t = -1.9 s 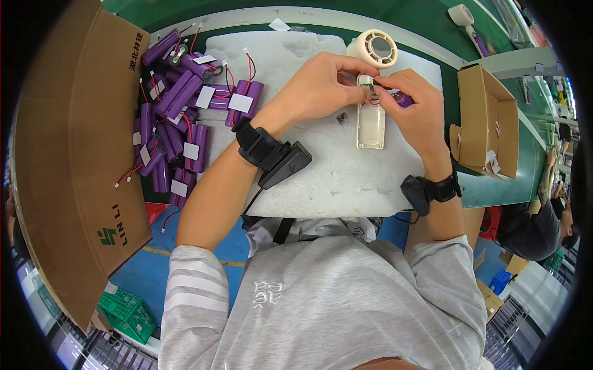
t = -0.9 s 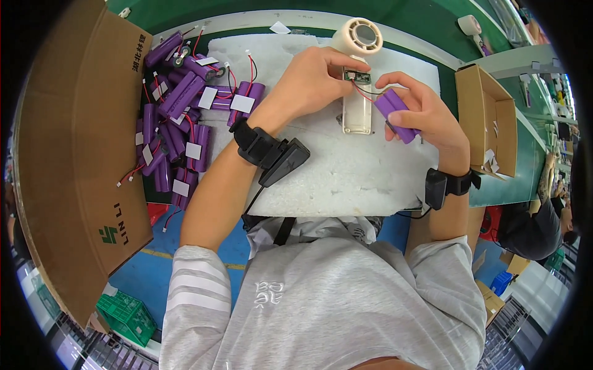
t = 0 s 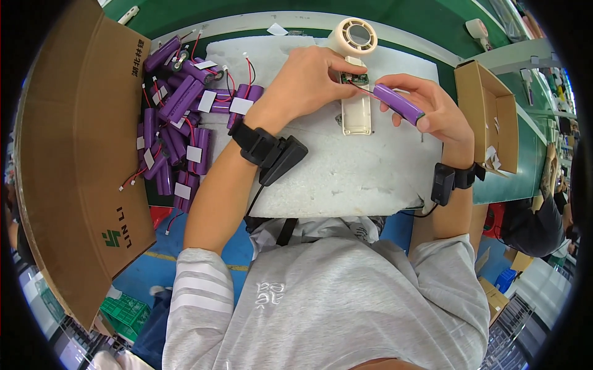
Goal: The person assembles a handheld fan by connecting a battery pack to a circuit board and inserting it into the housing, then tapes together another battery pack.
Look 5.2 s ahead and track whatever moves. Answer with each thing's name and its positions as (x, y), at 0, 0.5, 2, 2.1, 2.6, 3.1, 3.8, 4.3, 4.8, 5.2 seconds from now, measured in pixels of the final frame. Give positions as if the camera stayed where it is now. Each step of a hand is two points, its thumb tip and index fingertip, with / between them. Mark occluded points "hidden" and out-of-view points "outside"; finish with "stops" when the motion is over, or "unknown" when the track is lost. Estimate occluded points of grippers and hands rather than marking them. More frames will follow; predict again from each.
cream handheld fan housing: (356, 79) (356, 80) (358, 76) (358, 77) (358, 79) (364, 83) (376, 83) outside stops
purple battery pack: (399, 105) (379, 120) (361, 110) (360, 110) (360, 112) (366, 115) (379, 117) outside stops
purple battery pack: (244, 105) (244, 105) (244, 105) (244, 105) (244, 105) (244, 105) (244, 105) (244, 105) (309, 78) (377, 60)
white tape backing paper: (241, 106) (241, 106) (241, 106) (241, 106) (241, 106) (241, 106) (241, 106) (280, 87) (327, 69) (370, 57)
left hand: (353, 91)/(361, 72) (354, 85)/(361, 72) (351, 84)/(361, 71) (350, 88)/(360, 72) (352, 102)/(360, 73) (360, 108)/(369, 78) (361, 101)/(365, 75) (264, 39)/(251, 37) (363, 43)/(353, 44) (362, 47)/(358, 23)
right hand: (418, 129)/(377, 83) (385, 154)/(367, 89) (358, 132)/(371, 106) (357, 133)/(369, 103) (359, 126)/(367, 89) (365, 97)/(365, 95) (369, 140)/(368, 98) (349, 49)/(350, 29) (348, 73)/(347, 44) (357, 59)/(350, 41)

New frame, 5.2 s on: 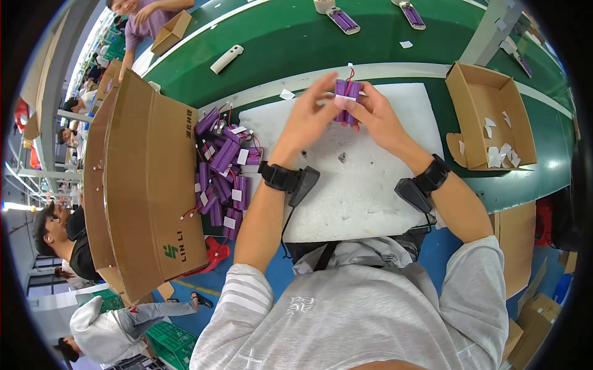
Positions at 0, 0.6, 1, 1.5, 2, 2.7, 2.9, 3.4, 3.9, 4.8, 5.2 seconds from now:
purple battery pack: (347, 103) (344, 101) (338, 94) (341, 98) (341, 99) (328, 98) (330, 98) (330, 101) (329, 97) (327, 103) (336, 98)
white tape backing paper: (344, 102) (344, 104) (340, 95) (342, 99) (342, 102) (331, 96) (331, 97) (331, 99) (330, 95) (330, 104) hidden
left hand: (342, 94)/(339, 73) (348, 113)/(350, 86) (331, 103)/(337, 85) (332, 102)/(339, 85) (333, 106)/(338, 86) (324, 97)/(329, 85) (323, 98)/(329, 85) (323, 102)/(328, 88) (320, 100)/(325, 84) (328, 90)/(347, 87) (338, 93)/(348, 79)
right hand: (345, 104)/(340, 89) (350, 94)/(351, 89) (357, 93)/(352, 91) (356, 98)/(352, 99) (354, 102)/(352, 100) (358, 98)/(357, 92) (357, 94)/(355, 92) (357, 96)/(361, 100) (361, 88)/(359, 90) (359, 91)/(359, 93) (349, 106)/(349, 118)

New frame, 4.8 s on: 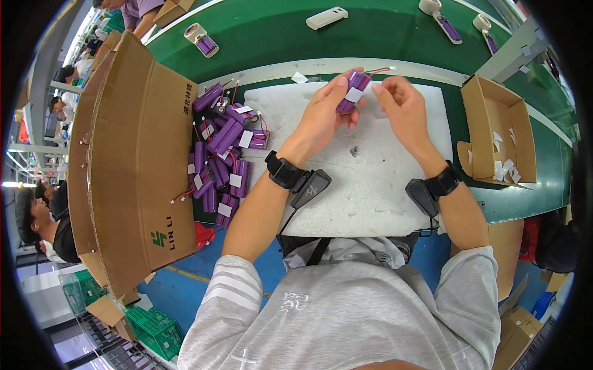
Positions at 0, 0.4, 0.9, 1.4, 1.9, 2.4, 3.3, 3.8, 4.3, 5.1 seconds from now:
purple battery pack: (353, 93) (363, 90) (369, 94) (369, 90) (374, 86) (379, 91) (322, 82) (338, 91) (359, 102) (358, 90)
white tape backing paper: (354, 95) hidden hidden hidden hidden hidden (486, 74) hidden hidden hidden
left hand: (349, 80)/(367, 80) (360, 85)/(369, 72) (366, 95)/(379, 77) (364, 89)/(378, 73) (369, 89)/(378, 72) (378, 101)/(384, 79) (317, 68)/(325, 60) (330, 69)/(345, 70) (356, 90)/(360, 93) (344, 91)/(353, 75)
right hand: (378, 86)/(377, 88) (367, 100)/(364, 113) (371, 100)/(368, 118) (374, 99)/(369, 115) (376, 96)/(367, 107) (388, 95)/(384, 109) (475, 70)/(464, 69) (370, 96)/(367, 86) (369, 95)/(364, 92) (377, 93)/(377, 89)

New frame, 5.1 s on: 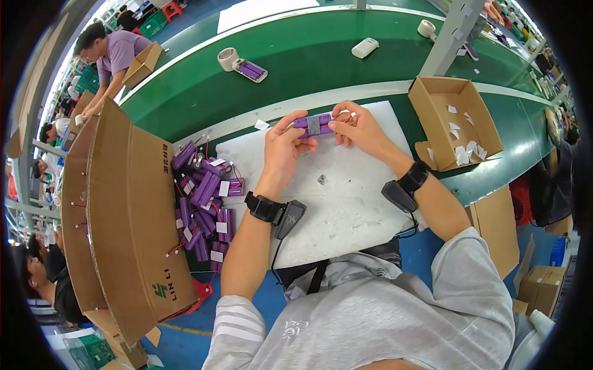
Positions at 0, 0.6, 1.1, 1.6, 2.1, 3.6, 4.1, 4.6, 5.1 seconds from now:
purple battery pack: (313, 125) (316, 129) (322, 134) (319, 132) (319, 135) (318, 140) stops
left hand: (300, 129)/(306, 113) (303, 133)/(309, 118) (309, 137)/(314, 125) (304, 135)/(310, 122) (308, 139)/(311, 130) (302, 147)/(298, 147) (301, 149)/(297, 148) (300, 152)/(300, 148) (297, 152)/(301, 145)
right hand: (330, 124)/(330, 120) (335, 121)/(339, 122) (342, 127)/(346, 127) (339, 125)/(342, 127) (337, 120)/(339, 122) (334, 128)/(336, 129) (332, 132)/(335, 133) (329, 134)/(333, 131) (332, 130)/(331, 127)

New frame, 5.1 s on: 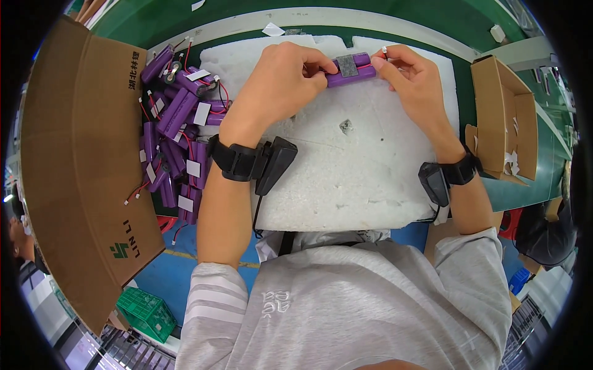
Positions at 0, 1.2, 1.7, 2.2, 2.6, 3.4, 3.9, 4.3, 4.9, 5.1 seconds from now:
purple battery pack: (348, 69) (344, 77) (343, 77) (343, 76) (344, 76) (346, 77) (347, 77) (348, 78) stops
left hand: (319, 77)/(326, 70) (311, 77)/(314, 74) (317, 76)/(320, 71) (317, 76)/(311, 68) (313, 71)/(311, 69) (319, 76)/(318, 73) (324, 78)/(320, 75) (327, 89)/(321, 77) (330, 92)/(327, 81) (333, 90)/(331, 76)
right hand: (375, 63)/(373, 59) (373, 71)/(375, 70) (369, 74)/(372, 73) (375, 64)/(372, 64) (376, 65)/(374, 64) (378, 72)/(387, 77) (381, 67)/(389, 70) (380, 63)/(386, 67) (377, 72)/(385, 66) (377, 66)/(385, 61)

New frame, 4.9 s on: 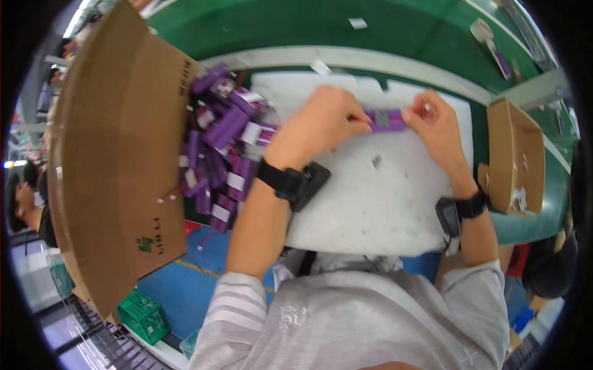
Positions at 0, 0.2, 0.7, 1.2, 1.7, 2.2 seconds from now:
purple battery pack: (384, 120) (385, 118) (392, 116) (401, 98) (404, 88) (404, 100)
left hand: (365, 128)/(363, 118) (368, 127)/(367, 114) (381, 127)/(385, 106) (386, 113)/(398, 90) (387, 102)/(396, 82) (387, 96)/(396, 79)
right hand: (406, 113)/(413, 108) (406, 108)/(413, 104) (427, 100)/(431, 97) (435, 91)/(434, 85) (422, 95)/(422, 86) (417, 107)/(416, 88)

